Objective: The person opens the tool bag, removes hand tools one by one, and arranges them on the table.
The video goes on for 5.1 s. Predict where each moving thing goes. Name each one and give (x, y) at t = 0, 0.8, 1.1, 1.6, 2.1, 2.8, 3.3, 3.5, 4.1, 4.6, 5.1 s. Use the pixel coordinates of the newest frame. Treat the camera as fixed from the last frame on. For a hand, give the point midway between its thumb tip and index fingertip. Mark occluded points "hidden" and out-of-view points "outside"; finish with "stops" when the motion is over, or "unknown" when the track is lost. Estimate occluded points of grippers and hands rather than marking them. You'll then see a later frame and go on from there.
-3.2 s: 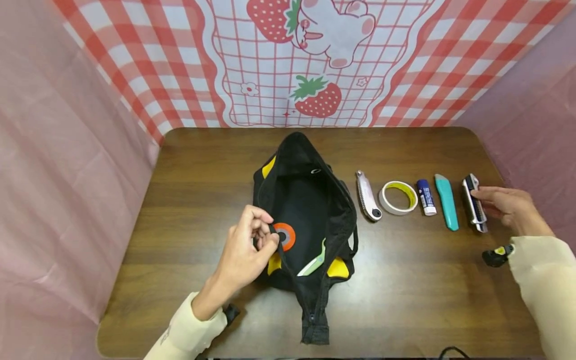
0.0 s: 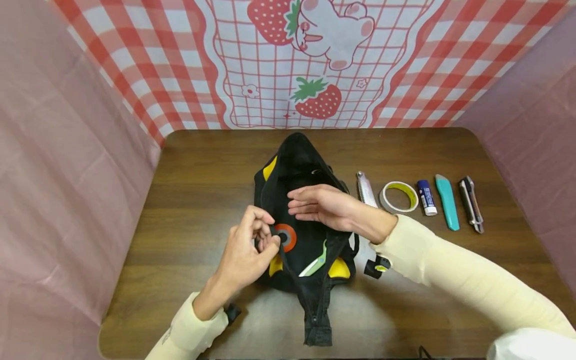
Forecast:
orange tape roll: (284, 237) (284, 237) (284, 237) (280, 242) (281, 242) (284, 233) (292, 226) (295, 220) (318, 198) (374, 173) (401, 171)
right hand: (298, 196) (295, 215) (291, 221) (287, 238) (285, 243) (290, 233) (299, 226) (302, 221) (326, 200) (381, 175) (407, 175)

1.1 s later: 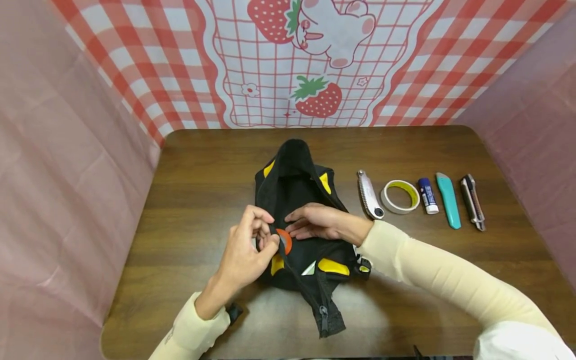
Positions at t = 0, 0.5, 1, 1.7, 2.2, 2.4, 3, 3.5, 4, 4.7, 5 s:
orange tape roll: (282, 241) (282, 241) (283, 242) (286, 233) (295, 227) (298, 221) (324, 199) (379, 173) (407, 171) (480, 177) (499, 189)
right hand: (292, 221) (289, 238) (286, 243) (291, 233) (300, 225) (303, 220) (328, 199) (383, 173) (409, 173) (483, 178) (503, 190)

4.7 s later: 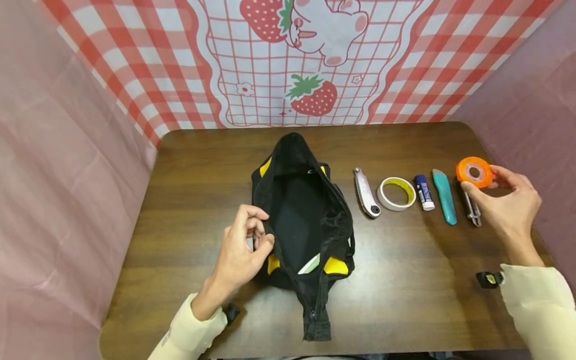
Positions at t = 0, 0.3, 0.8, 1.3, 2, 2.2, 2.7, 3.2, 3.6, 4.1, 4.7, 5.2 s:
orange tape roll: (474, 172) (493, 184) (490, 196) stops
right hand: (479, 174) (500, 186) (499, 199) (498, 200) (497, 201) (502, 194) (491, 162) (442, 146) (383, 149) (325, 175) (294, 200) (294, 218)

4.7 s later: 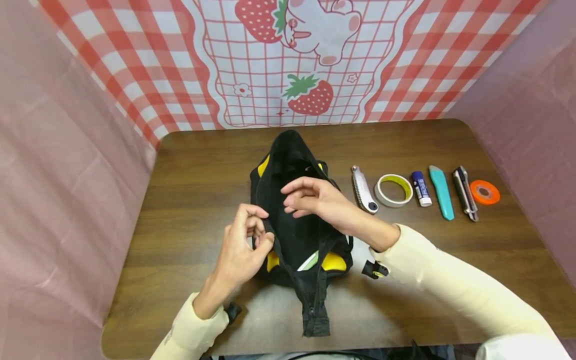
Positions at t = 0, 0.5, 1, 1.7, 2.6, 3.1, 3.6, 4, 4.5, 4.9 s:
light green scissors: (309, 261) (309, 261) (309, 261) (309, 261) (307, 265) (304, 253) (301, 247) (299, 239) (308, 233) (307, 227)
right hand: (292, 197) (291, 216) (293, 226) (301, 240) (308, 250) (306, 247) (304, 242) (299, 233) (295, 219) (297, 209)

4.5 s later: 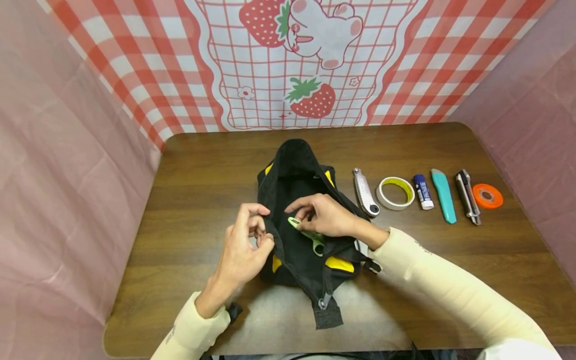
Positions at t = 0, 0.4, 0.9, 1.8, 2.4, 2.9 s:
light green scissors: (309, 234) (308, 228) (303, 221) (320, 201) (365, 172) (408, 162)
right hand: (296, 220) (298, 210) (306, 196) (347, 186) (404, 175) (444, 175)

